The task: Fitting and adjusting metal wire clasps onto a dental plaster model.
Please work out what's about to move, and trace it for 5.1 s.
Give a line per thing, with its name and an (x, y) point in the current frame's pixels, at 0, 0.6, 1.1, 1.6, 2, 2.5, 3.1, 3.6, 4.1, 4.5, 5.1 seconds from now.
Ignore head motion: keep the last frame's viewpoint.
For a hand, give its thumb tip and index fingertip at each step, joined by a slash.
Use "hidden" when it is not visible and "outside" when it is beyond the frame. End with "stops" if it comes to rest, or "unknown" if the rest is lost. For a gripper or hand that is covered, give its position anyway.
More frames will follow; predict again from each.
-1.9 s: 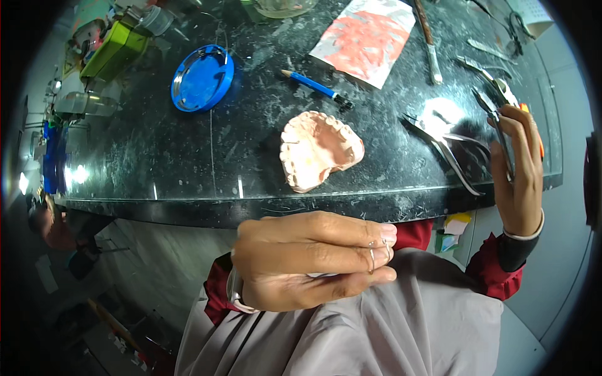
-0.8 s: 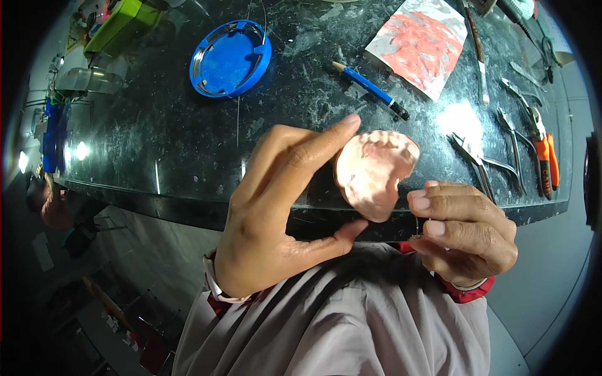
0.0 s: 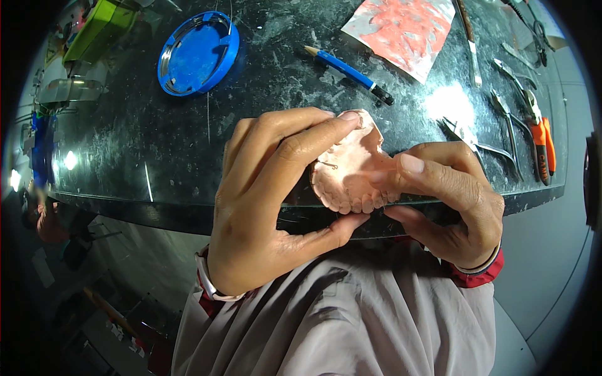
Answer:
pink dental plaster model: (356, 164) (353, 163) (354, 161) (356, 161) (355, 162) (350, 159) (345, 158) (349, 157) (362, 159) (358, 156) (353, 152)
bent metal wire clasp: hidden hidden hidden hidden hidden hidden hidden hidden (398, 190) (393, 190) (384, 186)
left hand: (340, 214)/(347, 121) (336, 211)/(347, 119) (361, 232)/(357, 176) (348, 220)/(347, 198) (338, 219)/(344, 203) (361, 205)/(341, 213) (370, 205)/(354, 202) (379, 195)/(351, 201) (397, 192)/(353, 209) (396, 191)/(362, 189) (374, 199)/(371, 187)
right hand: (382, 218)/(398, 152) (379, 222)/(392, 150) (383, 226)/(428, 126) (378, 217)/(424, 125) (384, 208)/(408, 155) (404, 204)/(388, 180) (388, 199)/(507, 167) (392, 196)/(539, 125) (403, 199)/(412, 183) (402, 197)/(404, 188) (397, 198)/(509, 104)

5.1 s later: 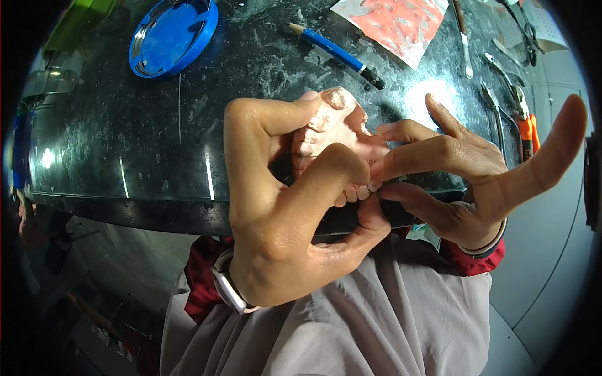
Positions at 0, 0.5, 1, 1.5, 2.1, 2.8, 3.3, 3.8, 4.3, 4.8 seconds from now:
pink dental plaster model: (339, 139) (343, 143) (352, 137) (394, 160) (379, 155) (352, 129) (346, 137) (365, 129) (356, 133) (356, 140)
bent metal wire clasp: (373, 177) hidden hidden hidden (382, 174) (369, 174) (370, 174) (387, 173) (382, 174) (377, 175)
left hand: (359, 191)/(358, 178) (356, 189)/(344, 189) (363, 182)/(348, 192) (373, 163)/(394, 101) (364, 172)/(360, 131) (330, 190)/(346, 159) (341, 187)/(347, 170) (379, 168)/(397, 137) (388, 176)/(397, 148) (383, 174)/(374, 145)
right hand: (384, 190)/(520, 92) (380, 179)/(571, 105) (398, 190)/(562, 96) (409, 192)/(571, 135) (411, 193)/(554, 107) (378, 177)/(544, 102) (386, 165)/(485, 98) (399, 184)/(400, 173) (401, 187)/(398, 172) (399, 186)/(394, 177)

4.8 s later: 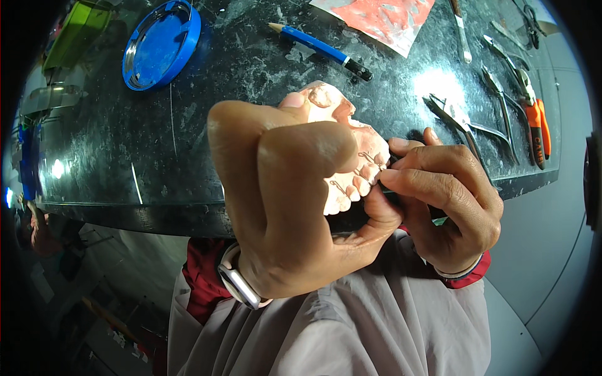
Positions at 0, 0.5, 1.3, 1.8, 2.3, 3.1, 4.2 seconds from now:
pink dental plaster model: (343, 136) (345, 140) (338, 146) (345, 157) (353, 106) (332, 153) (332, 153)
bent metal wire clasp: (371, 171) (365, 169) (363, 173) (367, 185) (380, 190) (408, 315) (410, 336)
small steel pliers: (500, 94) (500, 94) (500, 94) (500, 94) (500, 94) (500, 94) (465, 331)
left hand: (378, 170)/(355, 140) (379, 174)/(356, 139) (356, 179)/(332, 129) (370, 187)/(343, 132) (377, 185)/(381, 114) (399, 307)/(408, 281) (401, 316)/(394, 341)
right hand: (398, 181)/(389, 172) (401, 180)/(391, 164) (394, 200)/(389, 174) (380, 201)/(467, 128) (385, 191)/(468, 144) (443, 300)/(561, 240) (464, 327)/(462, 281)

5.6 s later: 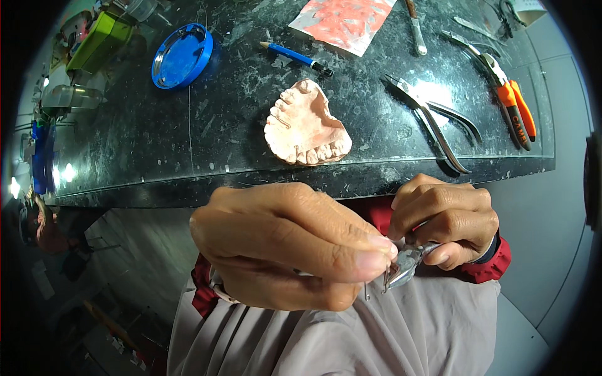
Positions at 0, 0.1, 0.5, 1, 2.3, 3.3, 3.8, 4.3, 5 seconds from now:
pink dental plaster model: (305, 126) (305, 126) (305, 126) (305, 126) (286, 121) (304, 128) stops
bent metal wire clasp: (377, 281) (376, 283) (377, 279) (360, 257) hidden (330, 162) (330, 168) (336, 156) (335, 149)
small steel pliers: (412, 259) (408, 262) (408, 259) (490, 142) (460, 85) stops
left hand: (355, 287)/(353, 272) (355, 287)/(353, 271) (353, 272)/(357, 265) (351, 253)/(349, 242) (304, 204)/(283, 166) (325, 184)/(307, 166) (335, 186)/(296, 173) (352, 168)/(300, 166) (343, 162)/(298, 168)
right hand: (418, 271)/(411, 247) (416, 272)/(410, 248) (411, 267)/(412, 248) (496, 174)/(488, 152) (344, 184)/(356, 174) (355, 194)/(370, 114) (349, 188)/(377, 97) (370, 187)/(406, 80) (364, 180)/(406, 65)

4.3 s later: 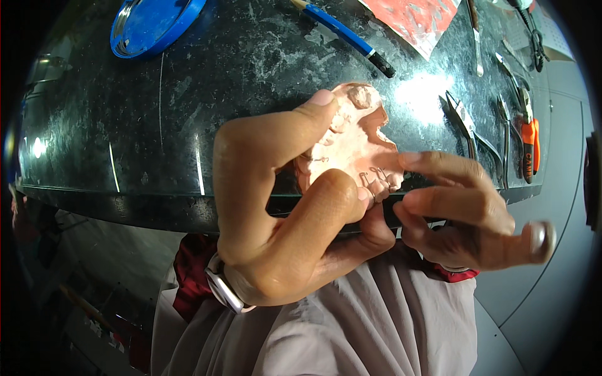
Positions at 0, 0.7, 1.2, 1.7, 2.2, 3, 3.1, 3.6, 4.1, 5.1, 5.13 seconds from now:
pink dental plaster model: (350, 145) (351, 142) (350, 138) (352, 140) (354, 143) (359, 138) (360, 138) (357, 136) (356, 134) (380, 144) (384, 142)
bent metal wire clasp: (375, 182) (383, 180) (383, 178) (384, 176) (376, 190) (384, 166) (384, 166) (385, 166) (385, 167) (384, 179) (386, 177)
left hand: (390, 196)/(328, 190) (380, 188)/(327, 194) (383, 175)/(333, 191) (374, 181)/(331, 190) (379, 185)/(338, 188) (366, 174)/(343, 190) (368, 178)/(346, 192) (371, 175)/(343, 187) (371, 174)/(352, 168) (372, 179)/(390, 124) (373, 177)/(391, 127)
right hand: (395, 212)/(548, 195) (393, 206)/(533, 146) (403, 191)/(524, 140) (395, 187)/(526, 138) (395, 170)/(538, 135) (418, 195)/(525, 195) (414, 196)/(514, 193) (401, 204)/(462, 194) (388, 188)/(421, 169) (384, 186)/(577, 111) (382, 187)/(580, 118)

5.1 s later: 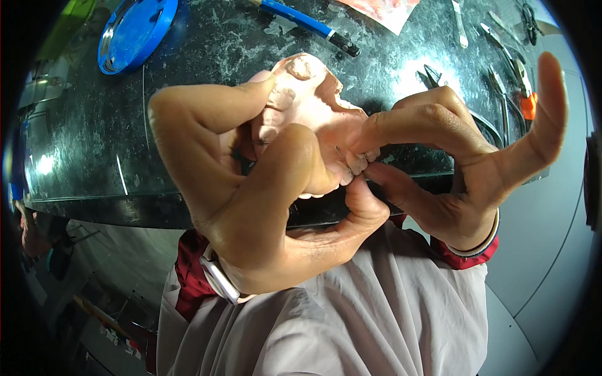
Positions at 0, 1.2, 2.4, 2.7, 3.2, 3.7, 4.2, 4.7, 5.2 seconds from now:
pink dental plaster model: (315, 119) (327, 117) (290, 135) stops
bent metal wire clasp: (352, 163) (353, 164) (339, 280) (356, 293) (387, 290) (385, 272) (369, 259) (374, 258) (378, 258)
small steel pliers: (501, 97) (501, 97) (501, 97) (568, 156) (442, 295) (439, 289) (423, 271) (429, 272) (432, 278)
left hand: (351, 165)/(343, 105) (316, 187)/(304, 147) (321, 315)/(324, 296) (326, 312)/(335, 296) (364, 305)/(362, 301) (357, 294)/(369, 296) (349, 285)/(360, 279) (348, 285)/(358, 279) (346, 275)/(373, 280)

